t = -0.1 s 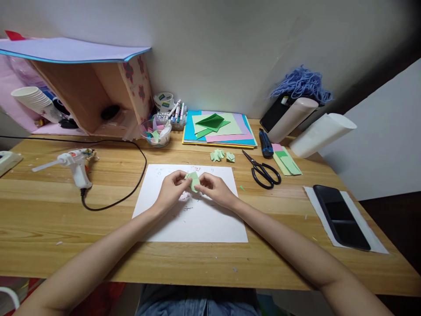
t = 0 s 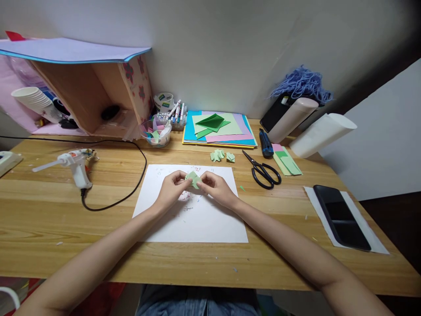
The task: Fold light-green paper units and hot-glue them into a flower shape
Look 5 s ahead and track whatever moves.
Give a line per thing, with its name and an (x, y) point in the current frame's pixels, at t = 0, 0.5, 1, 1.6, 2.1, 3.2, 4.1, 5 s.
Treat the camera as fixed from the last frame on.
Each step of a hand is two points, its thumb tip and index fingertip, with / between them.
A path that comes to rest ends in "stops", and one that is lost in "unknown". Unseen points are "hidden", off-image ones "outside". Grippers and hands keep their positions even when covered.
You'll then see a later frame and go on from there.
small folded light-green paper piece: (193, 179) (197, 180) (197, 182) (195, 183) (194, 182) (196, 184) (198, 190) (193, 186)
left hand: (193, 179)/(191, 181) (198, 181)/(197, 186) (199, 183)/(196, 187) (199, 183)/(195, 187) (197, 182)/(194, 186) (199, 184)/(198, 188) (200, 187)/(199, 194) (200, 187)/(194, 192)
right hand: (198, 183)/(201, 185) (203, 178)/(201, 178) (206, 183)/(199, 179) (203, 185)/(195, 179) (200, 183)/(197, 180) (200, 183)/(199, 185) (199, 182)/(204, 189) (198, 184)/(200, 187)

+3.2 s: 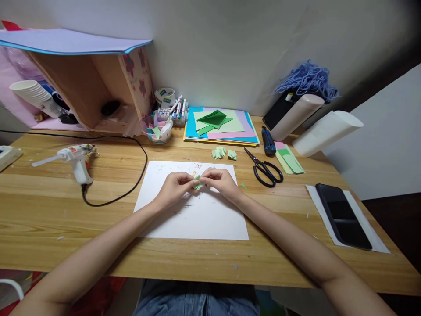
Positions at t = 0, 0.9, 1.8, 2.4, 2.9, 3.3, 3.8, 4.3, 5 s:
small folded light-green paper piece: (197, 181) (199, 187) (194, 183) (196, 181) (196, 174) (156, 153) outside (88, 153) (138, 172)
white hot glue gun: (78, 159) (78, 159) (78, 159) (78, 159) (78, 159) (78, 159) (71, 166) (137, 147) (163, 167)
left hand: (200, 181)/(199, 185) (201, 184)/(201, 191) (201, 184)/(195, 189) (201, 182)/(198, 183) (192, 173)/(194, 170) (147, 150)/(149, 150) outside (82, 152)/(85, 154) (131, 169)/(132, 171)
right hand: (201, 180)/(201, 182) (200, 179)/(205, 186) (199, 181)/(201, 184) (201, 177)/(204, 184) (201, 176)/(203, 180) (180, 176)/(181, 179) (67, 182)/(84, 171) (135, 163)/(136, 162) (163, 178)/(163, 182)

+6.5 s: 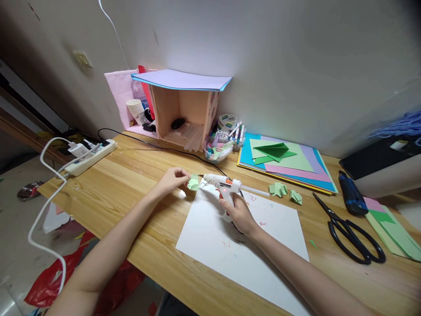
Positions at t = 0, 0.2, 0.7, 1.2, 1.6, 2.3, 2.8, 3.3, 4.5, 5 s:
small folded light-green paper piece: (193, 183) (193, 182) (201, 201) (208, 198) (209, 193) (212, 199) (210, 202) (209, 199) (210, 198) (203, 189)
white hot glue gun: (224, 187) (224, 187) (199, 164) (196, 166) stops
left hand: (191, 179)/(189, 180) (191, 178)/(189, 179) (203, 192)/(201, 194) (209, 192)/(207, 189) (209, 188)/(208, 185) (210, 194)/(211, 191) (211, 196)/(211, 194) (212, 196)/(208, 190) (211, 194)/(208, 189) (205, 185)/(201, 181)
right hand: (221, 197)/(217, 197) (221, 197)/(218, 198) (196, 173)/(195, 173) (218, 186)/(213, 185) (221, 191)/(221, 191) (224, 189)/(217, 194) (221, 192)/(215, 197) (215, 196)/(214, 196) (213, 198)/(213, 202) (217, 194)/(216, 194)

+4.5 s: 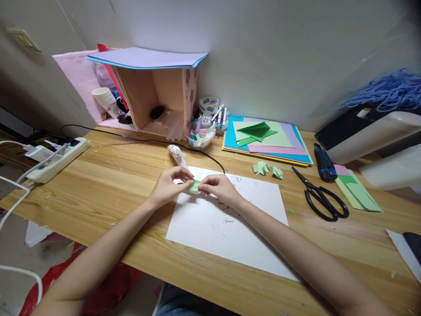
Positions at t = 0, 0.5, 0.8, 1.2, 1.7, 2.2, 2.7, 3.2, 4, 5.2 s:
small folded light-green paper piece: (195, 186) (187, 179) (190, 181) (194, 185) (189, 178) (189, 180) (190, 180) (190, 181) (180, 197) (182, 189)
left hand: (195, 182)/(192, 177) (188, 175)/(184, 171) (191, 177)/(186, 174) (194, 180)/(190, 177) (190, 175)/(186, 172) (190, 176)/(186, 172) (190, 176)/(187, 173) (190, 176)/(187, 174) (183, 192)/(189, 187) (187, 183)/(187, 184)
right hand: (199, 186)/(199, 190) (201, 181)/(201, 182) (201, 182)/(200, 182) (199, 185)/(199, 188) (201, 181)/(202, 181) (202, 180)/(200, 180) (202, 178)/(200, 181) (202, 178)/(201, 184) (204, 131)/(201, 137) (186, 183)/(185, 178)

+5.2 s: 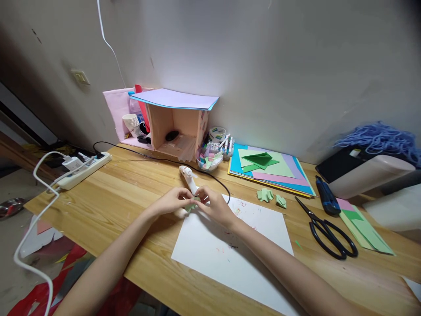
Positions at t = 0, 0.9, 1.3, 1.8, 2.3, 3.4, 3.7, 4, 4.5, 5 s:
small folded light-green paper piece: (191, 207) (166, 185) (171, 190) (172, 192) (172, 191) (171, 189) (171, 189) (171, 188) (171, 188) (170, 184)
white hot glue gun: (188, 177) (193, 176) (195, 190) (195, 191) (195, 192) (194, 191) (194, 191) (195, 191) (195, 190) (200, 176)
left hand: (196, 202)/(196, 203) (167, 184)/(163, 189) (169, 189)/(170, 194) (172, 190)/(171, 196) (172, 190)/(171, 195) (171, 189)/(170, 192) (172, 188)/(169, 191) (173, 186)/(171, 189) (174, 183)/(173, 186) (172, 179)/(172, 182)
right hand: (196, 202)/(195, 197) (188, 182)/(186, 181) (194, 196)/(190, 198) (194, 197)/(192, 202) (194, 196)/(190, 196) (193, 197)/(191, 202) (194, 197)/(191, 201) (194, 196)/(191, 202) (194, 196)/(191, 202) (195, 181)/(192, 184)

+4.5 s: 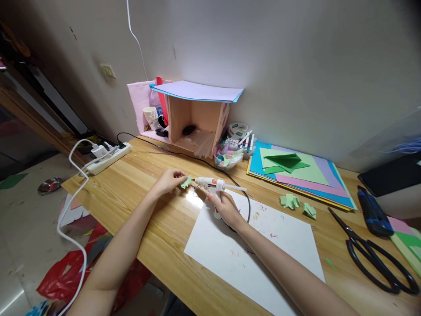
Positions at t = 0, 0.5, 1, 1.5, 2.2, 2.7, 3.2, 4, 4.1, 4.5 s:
small folded light-green paper piece: (186, 182) (186, 178) (199, 190) (211, 193) (213, 195) (211, 195) (209, 198) stops
white hot glue gun: (212, 187) (218, 172) (203, 170) stops
left hand: (190, 178)/(189, 180) (189, 173)/(188, 176) (200, 187)/(201, 188) (212, 193)/(211, 193) (211, 197)/(212, 190) (213, 197)/(212, 192) (214, 192)/(210, 194) (214, 194)/(212, 195) stops
right hand: (211, 192)/(207, 198) (213, 177)/(209, 180) (203, 183)/(204, 175) (218, 191)/(216, 190) (221, 194)/(216, 191) (219, 199)/(212, 195) (218, 201)/(209, 197) (215, 198)/(215, 203) stops

